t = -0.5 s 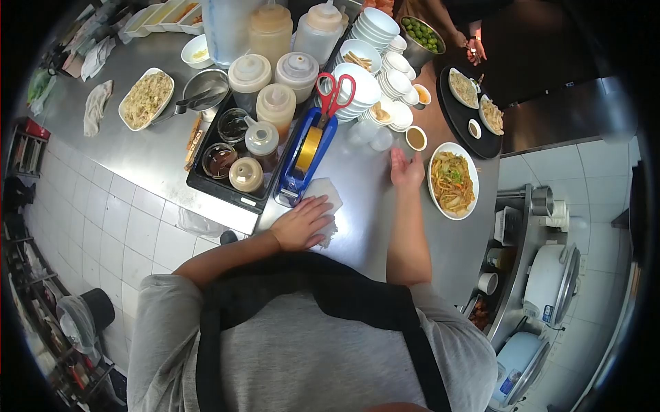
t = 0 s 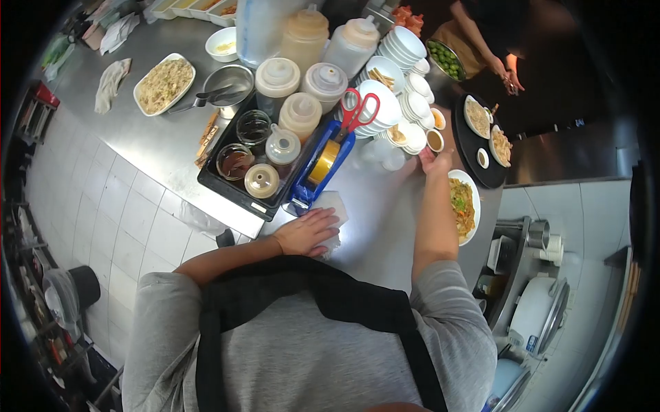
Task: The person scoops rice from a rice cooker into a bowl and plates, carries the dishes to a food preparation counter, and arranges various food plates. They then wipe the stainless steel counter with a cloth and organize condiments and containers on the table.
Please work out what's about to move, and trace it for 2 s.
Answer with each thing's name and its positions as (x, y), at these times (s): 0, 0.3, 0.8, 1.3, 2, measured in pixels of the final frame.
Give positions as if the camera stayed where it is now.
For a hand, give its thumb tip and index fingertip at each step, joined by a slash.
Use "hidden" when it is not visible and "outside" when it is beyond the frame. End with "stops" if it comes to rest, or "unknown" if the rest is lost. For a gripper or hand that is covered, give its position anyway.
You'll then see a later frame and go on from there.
left hand: (323, 251)/(335, 233) (322, 253)/(332, 235) (271, 275)/(285, 265) (141, 311)/(136, 303) (157, 341)/(150, 336)
right hand: (453, 149)/(436, 146) (454, 154)/(433, 155) (494, 274)/(499, 234) (107, 213)/(108, 201) (167, 80)/(174, 80)

